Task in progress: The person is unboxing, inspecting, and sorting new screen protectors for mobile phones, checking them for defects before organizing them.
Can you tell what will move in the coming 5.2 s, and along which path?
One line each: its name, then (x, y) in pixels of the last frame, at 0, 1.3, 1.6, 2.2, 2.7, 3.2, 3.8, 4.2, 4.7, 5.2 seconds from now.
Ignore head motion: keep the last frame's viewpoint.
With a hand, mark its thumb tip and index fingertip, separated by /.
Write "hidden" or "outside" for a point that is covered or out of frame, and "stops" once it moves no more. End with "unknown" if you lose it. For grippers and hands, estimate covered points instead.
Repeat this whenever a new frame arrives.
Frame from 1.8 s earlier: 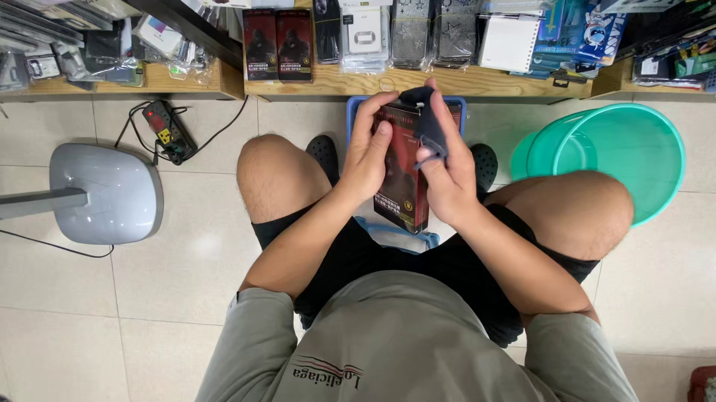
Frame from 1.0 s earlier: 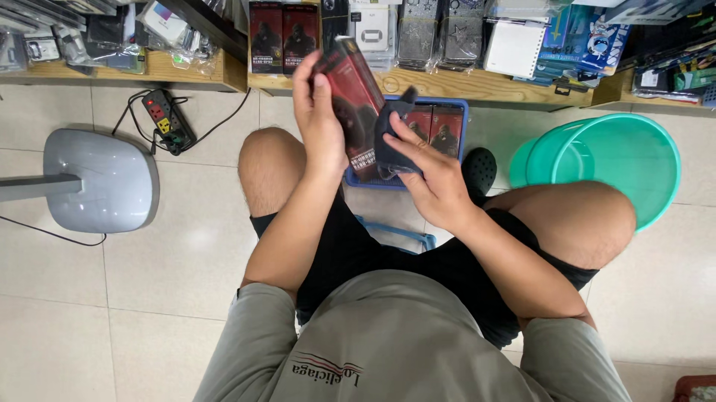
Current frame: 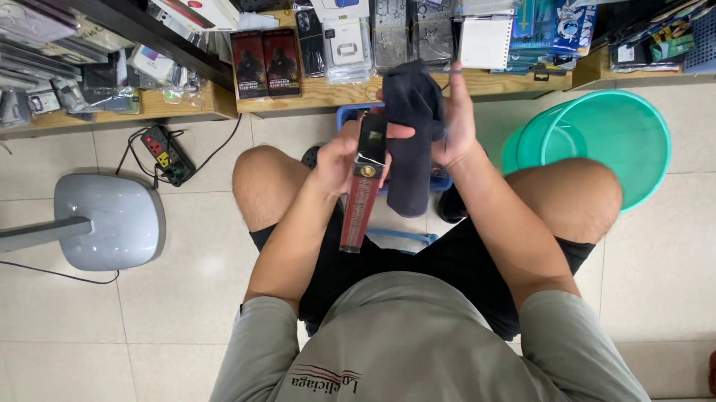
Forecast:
red screen protector box: (364, 181) (327, 164) (347, 140) (371, 103) (356, 86) (329, 84) (312, 58) (299, 82) (377, 65) (351, 87)
dark navy cleaning cloth: (411, 132) (396, 108) (409, 98) (424, 79) (408, 49) (353, 73) (352, 96) (382, 144) (349, 114) (334, 151)
left hand: (356, 143)/(410, 133) (310, 125)/(352, 118) (330, 88)/(344, 103) (351, 48)/(355, 66) (332, 40)/(345, 45) (289, 38)/(304, 37) (328, 48)/(274, 32) (261, 52)/(289, 31) (328, 88)/(393, 60) (309, 85)/(335, 76)
right hand: (459, 65)/(385, 85) (437, 92)/(435, 101) (432, 88)/(446, 75) (419, 71)/(417, 77) (429, 60)/(433, 53) (358, 126)/(352, 74) (356, 141)/(348, 114) (409, 130)/(407, 119) (352, 162)/(338, 96) (332, 202)/(328, 140)

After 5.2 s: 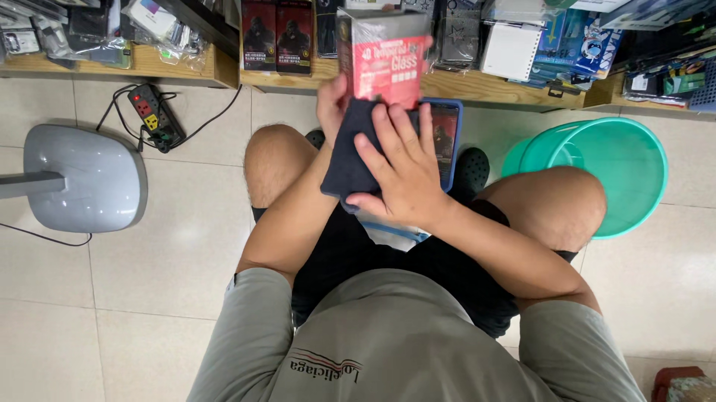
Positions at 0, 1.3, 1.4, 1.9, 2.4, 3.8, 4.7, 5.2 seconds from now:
red screen protector box: (386, 84) (392, 76) (419, 87) (444, 114) (441, 133) (373, 92) (367, 98) (363, 113)
dark navy cleaning cloth: (360, 151) (402, 136) (426, 134) (509, 110) (477, 125) (431, 109) (424, 144) (450, 115)
left hand: (341, 75)/(371, 69) (393, 100)/(392, 45) (417, 114)/(404, 43) (449, 161)/(435, 71) (452, 169)/(449, 88) (346, 59)/(368, 73) (315, 73)/(341, 70) (318, 69)/(348, 29)
right hand: (350, 204)/(356, 139) (408, 147)/(426, 76) (442, 122)/(448, 51) (562, 102)/(521, 64) (504, 124)/(471, 91) (384, 168)/(381, 127) (389, 183)/(375, 170) (493, 82)/(487, 54)

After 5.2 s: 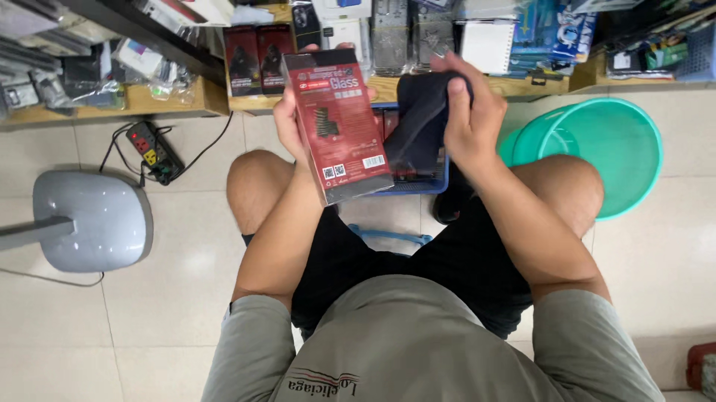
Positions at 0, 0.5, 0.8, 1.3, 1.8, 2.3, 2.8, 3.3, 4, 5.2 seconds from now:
red screen protector box: (338, 125) (354, 126) (363, 126) (371, 134) (339, 131) (349, 80) (398, 63) (410, 88) (408, 96) (419, 94)
dark navy cleaning cloth: (421, 117) (586, 77) (572, 124) (535, 135) (523, 138) stops
left hand: (288, 90)/(313, 49) (321, 92)/(338, 55) (334, 98)/(345, 61) (350, 109)/(351, 67) (300, 106)/(310, 44) (376, 81)/(311, 36) (361, 77)/(380, 86) (396, 112)/(397, 104) (399, 129)/(384, 71) (394, 121)/(399, 74)
right hand: (457, 81)/(449, 55) (637, 42)/(632, 66) (607, 108)/(594, 100) (545, 142)/(556, 131) (551, 129)/(561, 121) (366, 133)/(368, 104) (423, 87)/(409, 47) (441, 79)/(418, 71) (436, 91)/(411, 78) (452, 92)/(429, 90)

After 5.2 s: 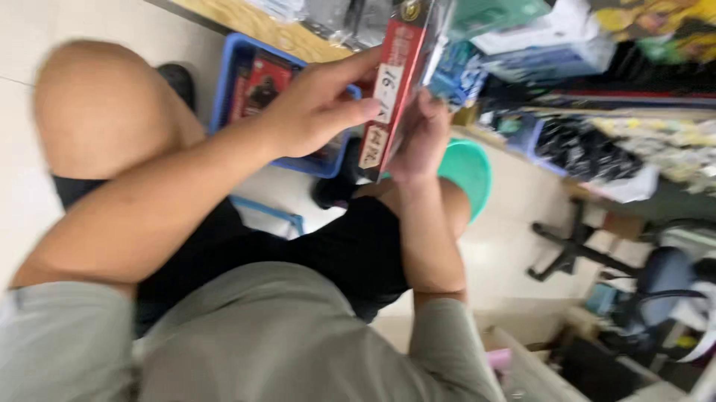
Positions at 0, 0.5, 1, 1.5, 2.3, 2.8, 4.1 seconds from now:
red screen protector box: (401, 84) (357, 70) (382, 88) (371, 95) (373, 98) (375, 101) (366, 78)
left hand: (379, 106)/(399, 51) (359, 63)/(348, 32) (383, 97)/(386, 29) (368, 109)/(387, 46) (368, 115)/(383, 50) (374, 111)/(372, 40) (352, 117)/(360, 13)
right hand: (422, 96)/(400, 81) (361, 111)/(375, 91) (385, 101)/(404, 71) (384, 109)/(387, 79) (398, 115)/(395, 90) (372, 143)/(405, 112) (419, 109)/(400, 120)

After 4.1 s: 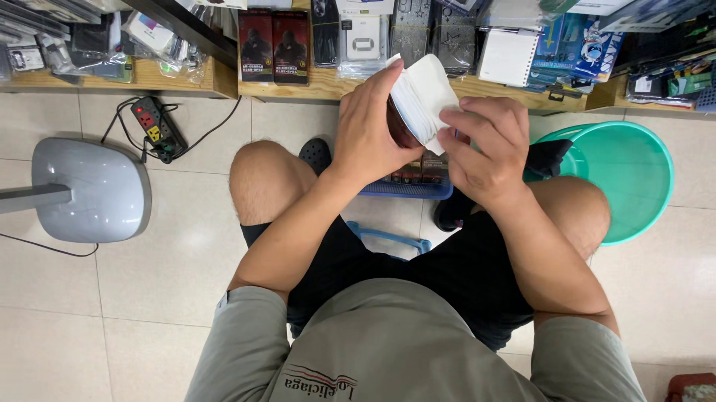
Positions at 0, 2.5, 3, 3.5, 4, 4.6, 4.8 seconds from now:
red screen protector box: (412, 114) (375, 147) (424, 142) (383, 131) (373, 149) hidden hidden
stack of screen protectors in blue and white sleeves: (409, 112) (535, 89) (589, 88) (576, 91) (529, 63) (443, 128) (424, 103)
left hand: (422, 145)/(398, 67) (390, 138)/(357, 116) (400, 122)/(456, 127) (404, 127)/(360, 107) (387, 144)/(352, 115) (426, 148)/(463, 134) (428, 133)/(428, 98)
right hand: (453, 127)/(442, 140) (578, 69)/(559, 51) (629, 71)/(608, 55) (608, 71)/(593, 56) (570, 72)/(556, 49) (458, 102)/(485, 51) (429, 116)/(447, 84)

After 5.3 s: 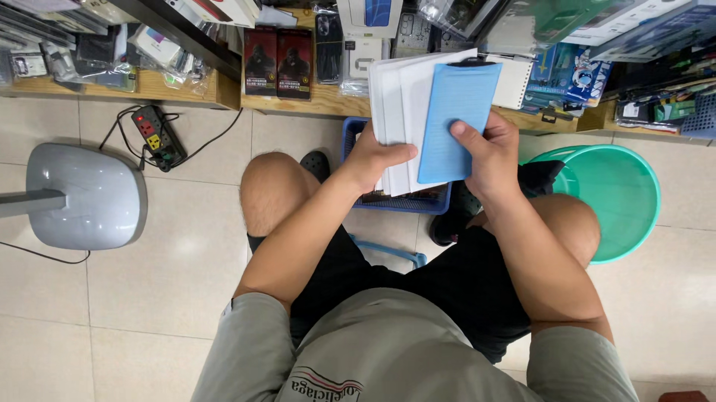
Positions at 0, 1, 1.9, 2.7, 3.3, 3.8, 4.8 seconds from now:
stack of screen protectors in blue and white sleeves: (434, 121) (434, 114) (427, 119) (425, 122) (432, 118) (433, 117) (440, 151)
left hand: (426, 154)/(414, 110) (408, 133)/(397, 106) (415, 131)/(406, 110) (387, 117)/(392, 105) (393, 113)/(400, 101) (382, 110)/(398, 108) (377, 94)/(374, 83)
right hand: (454, 123)/(463, 127) (467, 116)/(470, 127) (453, 118)/(458, 124) (458, 117)/(457, 121) (468, 113)/(466, 117) (467, 113)/(466, 118) (445, 140)/(449, 137)

